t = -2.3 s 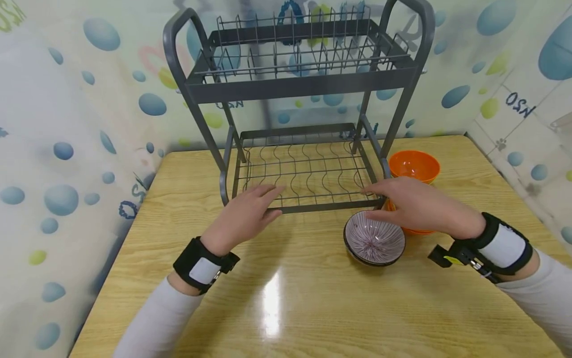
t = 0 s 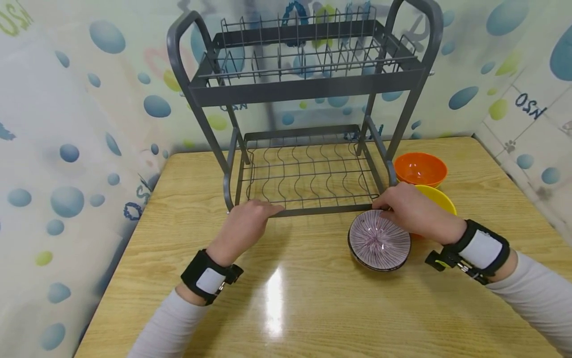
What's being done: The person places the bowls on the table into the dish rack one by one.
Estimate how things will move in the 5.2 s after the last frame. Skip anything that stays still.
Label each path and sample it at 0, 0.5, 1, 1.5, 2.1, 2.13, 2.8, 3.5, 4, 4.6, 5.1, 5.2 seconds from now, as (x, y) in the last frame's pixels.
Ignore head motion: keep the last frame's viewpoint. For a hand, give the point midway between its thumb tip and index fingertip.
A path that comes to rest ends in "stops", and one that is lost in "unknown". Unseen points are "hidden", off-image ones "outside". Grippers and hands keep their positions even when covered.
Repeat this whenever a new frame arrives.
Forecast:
purple striped bowl: (379, 241) (370, 230) (340, 226) (322, 226) (313, 203) (312, 200) (284, 148) hidden hidden hidden hidden hidden
left hand: (268, 210) (271, 211) (298, 205) (308, 212) (298, 184) (296, 180) (269, 130) (258, 109) (256, 124) (257, 129) (250, 131) (250, 132)
right hand: (369, 213) (365, 204) (343, 201) (329, 202) (346, 187) (351, 185) (385, 169) stops

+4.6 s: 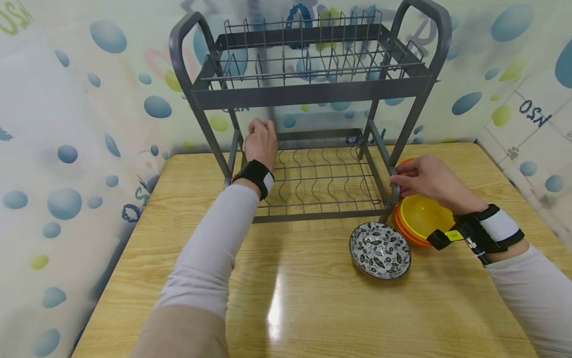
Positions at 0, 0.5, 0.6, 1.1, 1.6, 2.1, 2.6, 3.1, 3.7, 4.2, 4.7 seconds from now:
left hand: (259, 131) (252, 133) (251, 134) (249, 138) (250, 138) (251, 137) (279, 149) (296, 209) (288, 214) stops
right hand: (387, 177) (388, 177) (387, 177) (387, 177) (388, 177) (388, 178) (388, 177) (388, 177) (389, 177) (379, 214) (373, 231)

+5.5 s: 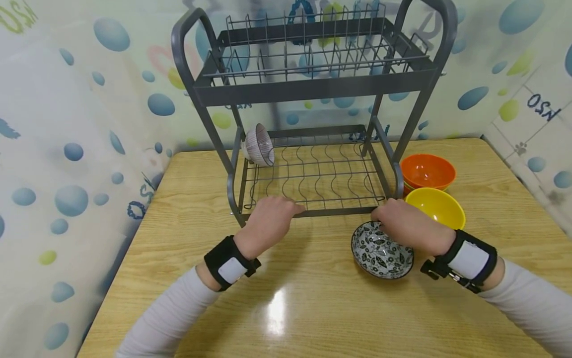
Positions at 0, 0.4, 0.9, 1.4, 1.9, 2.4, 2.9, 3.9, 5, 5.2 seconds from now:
floral patterned bowl: (382, 250) (380, 252) (365, 252) (352, 248) (343, 248) (339, 247) (326, 209) (288, 126) (293, 125) (293, 127)
left hand: (289, 208) (289, 208) (300, 210) (322, 220) (322, 233) (318, 233) (307, 192) (273, 100) (278, 112) (278, 118)
right hand: (373, 227) (369, 229) (364, 228) (357, 225) (350, 227) (349, 229) (370, 192) (393, 178) stops

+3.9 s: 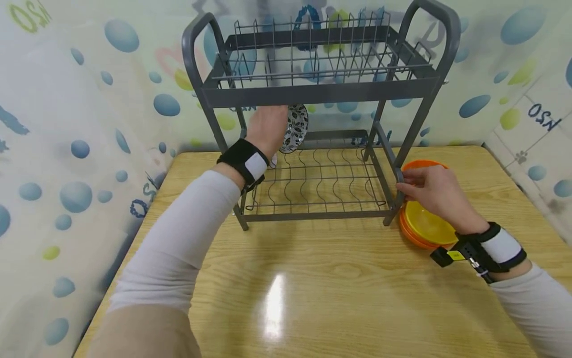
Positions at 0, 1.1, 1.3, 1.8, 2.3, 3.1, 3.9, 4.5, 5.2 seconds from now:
floral patterned bowl: (292, 129) (297, 128) (296, 130) (299, 136) (298, 137) (297, 141) (295, 146) (294, 146) (290, 146)
left hand: (278, 103) (283, 115) (283, 121) (286, 126) (284, 127) (283, 133) (284, 134) (291, 136) (310, 209)

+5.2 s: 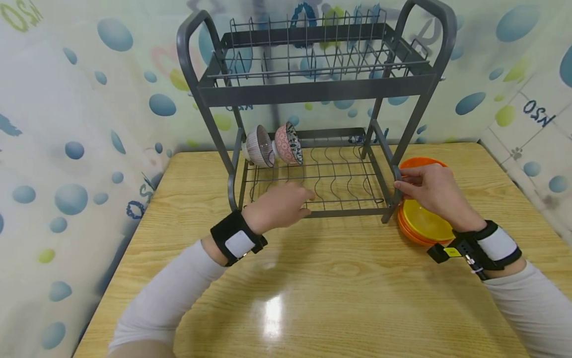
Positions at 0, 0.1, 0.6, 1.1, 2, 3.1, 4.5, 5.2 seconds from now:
yellow plastic bowl: (429, 220) (429, 220) (429, 220) (429, 220) (432, 217) (432, 216) (432, 214) (373, 231)
right hand: (393, 183) (393, 183) (394, 180) (397, 184) (448, 210) (440, 212) (438, 201) (380, 215)

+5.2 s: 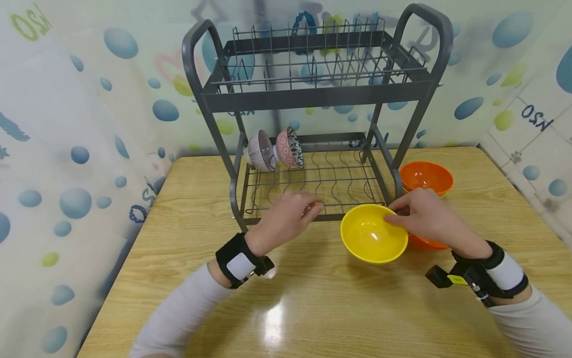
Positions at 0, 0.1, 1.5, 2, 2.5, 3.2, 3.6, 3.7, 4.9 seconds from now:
yellow plastic bowl: (374, 234) (367, 238) (339, 228) (324, 177) (317, 133) (323, 124) (324, 131) (323, 132) (328, 138)
left hand: (318, 210) (322, 214) (323, 213) (309, 162) (297, 107) (308, 109) (310, 120) (310, 120) (320, 129)
right hand: (381, 218) (374, 222) (377, 193) (396, 178) (393, 182) stops

